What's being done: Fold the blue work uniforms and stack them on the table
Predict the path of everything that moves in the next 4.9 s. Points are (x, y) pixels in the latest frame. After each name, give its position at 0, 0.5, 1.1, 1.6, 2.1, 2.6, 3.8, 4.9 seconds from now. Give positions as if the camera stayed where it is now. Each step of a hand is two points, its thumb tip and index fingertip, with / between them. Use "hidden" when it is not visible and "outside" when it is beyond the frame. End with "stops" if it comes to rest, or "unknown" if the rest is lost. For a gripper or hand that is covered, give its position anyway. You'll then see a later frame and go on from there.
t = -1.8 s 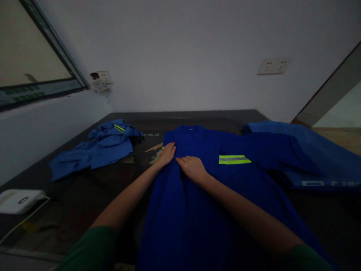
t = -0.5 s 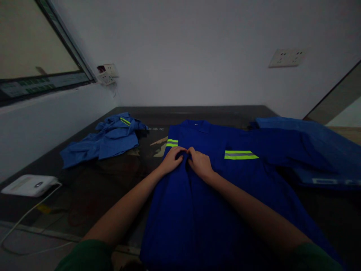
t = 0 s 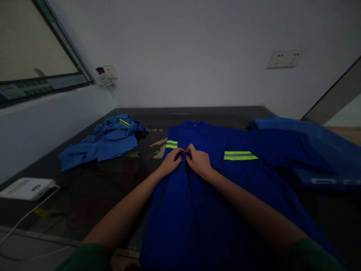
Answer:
left hand: (181, 157)/(186, 153) (182, 156)/(185, 153) (186, 158)/(186, 158) (186, 156)/(185, 159) (187, 156)/(187, 159) (187, 156)/(188, 158) (188, 159)/(182, 143) (179, 152)/(183, 149)
right hand: (187, 155)/(188, 152) (188, 158)/(187, 155) (190, 164)/(189, 165) (193, 167)/(192, 166) (191, 168)/(190, 170) (186, 166)/(189, 171) (192, 153)/(186, 147) (187, 162)/(187, 159)

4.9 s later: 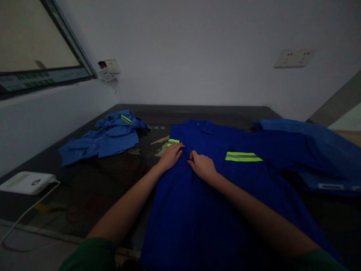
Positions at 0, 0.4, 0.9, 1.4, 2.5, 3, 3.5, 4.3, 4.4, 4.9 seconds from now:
royal blue work shirt with reflective stripes: (217, 181) (219, 183) (219, 185) (223, 190) (222, 189) (220, 182) (219, 176) (230, 192) (234, 194) (239, 205)
left hand: (182, 151)/(185, 148) (188, 158)/(190, 154) (192, 161)/(194, 149) (192, 162)/(194, 149) (193, 158)/(194, 149) (192, 140)/(188, 131) (189, 129)/(183, 124) (195, 160)/(192, 161) (194, 160)/(197, 155) (198, 163)/(203, 150)
right hand: (189, 161)/(190, 159) (190, 164)/(194, 161) (184, 195)/(181, 178) (199, 245)/(185, 236) (184, 267)/(169, 232) (185, 261)/(168, 241) (181, 239)/(169, 225) outside/(174, 245) outside/(178, 244) outside

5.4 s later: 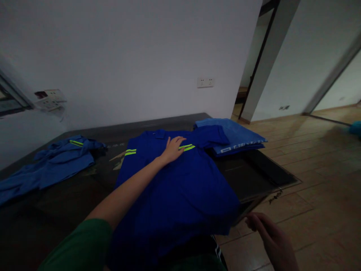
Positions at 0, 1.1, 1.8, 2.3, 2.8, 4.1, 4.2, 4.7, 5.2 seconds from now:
royal blue work shirt with reflective stripes: (175, 178) (156, 178) (146, 182) (147, 179) (142, 174) (144, 167) (144, 166) (144, 164) (139, 161)
left hand: (183, 148)/(186, 140) (142, 137)/(146, 126) (132, 160)/(132, 149) (128, 158)/(127, 146) (137, 168)/(147, 154) (147, 173)/(158, 160) (150, 173)/(158, 158) (156, 176)/(163, 164) (149, 172)/(157, 159)

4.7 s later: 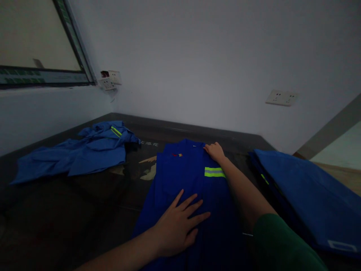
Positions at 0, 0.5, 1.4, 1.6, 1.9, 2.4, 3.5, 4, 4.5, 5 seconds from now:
royal blue work shirt with reflective stripes: (185, 202) (186, 202) (184, 219) (184, 219) (184, 220) (183, 217) (184, 216) (185, 211) (185, 201) (184, 200)
left hand: (197, 231)/(212, 214) (187, 216)/(204, 200) (170, 199)/(185, 183) (174, 197)/(185, 187) (178, 202)/(189, 192) (179, 209)/(189, 201) (179, 210)/(178, 211) (191, 196)/(188, 195) (191, 198)/(192, 190) (190, 201)/(189, 195)
right hand: (204, 148)/(207, 150) (209, 141)/(207, 142) (204, 189)/(196, 192) (210, 191)/(203, 193) (203, 195)/(198, 195) (192, 195)/(189, 189) (189, 193)/(191, 193) (200, 167)/(200, 169) (209, 152)/(209, 150) (211, 151)/(211, 150)

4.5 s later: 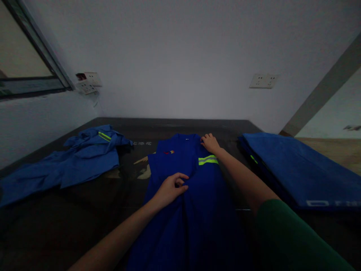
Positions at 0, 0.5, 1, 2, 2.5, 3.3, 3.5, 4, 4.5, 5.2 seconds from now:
royal blue work shirt with reflective stripes: (184, 193) (183, 192) (183, 195) (187, 208) (187, 206) (189, 215) (188, 213) (188, 214) (189, 228) (192, 221)
left hand: (188, 188)/(189, 181) (187, 191)/(186, 186) (185, 188)/(182, 186) outside/(221, 261) outside outside outside outside outside outside
right hand: (202, 143)/(202, 141) (203, 142)/(204, 141) (199, 151)/(200, 147) (182, 177)/(183, 175) (178, 182)/(180, 181) (173, 178)/(182, 179) (173, 178)/(181, 177) (204, 227)/(200, 216) outside outside

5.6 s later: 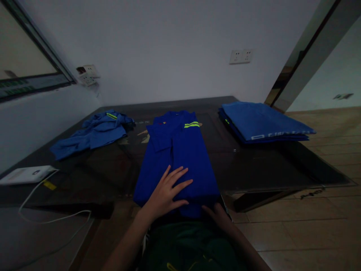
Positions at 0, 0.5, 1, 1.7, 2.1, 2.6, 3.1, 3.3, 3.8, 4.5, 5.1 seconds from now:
left hand: (184, 200)/(190, 183) (146, 198)/(152, 194) (172, 154)/(167, 156) (170, 156)/(167, 157) (167, 157)/(167, 149) (165, 170)/(171, 162) (166, 182)/(168, 171) (163, 181)/(163, 165) (160, 177)/(162, 169) (158, 188)/(160, 170) (156, 212)/(169, 190)
right hand: (202, 205)/(199, 196) (214, 216)/(212, 217) (176, 150)/(174, 150) (172, 146)/(170, 144) (172, 147)/(170, 145) (172, 146)/(169, 144) (171, 149)/(168, 145) (170, 156)/(170, 157) unknown

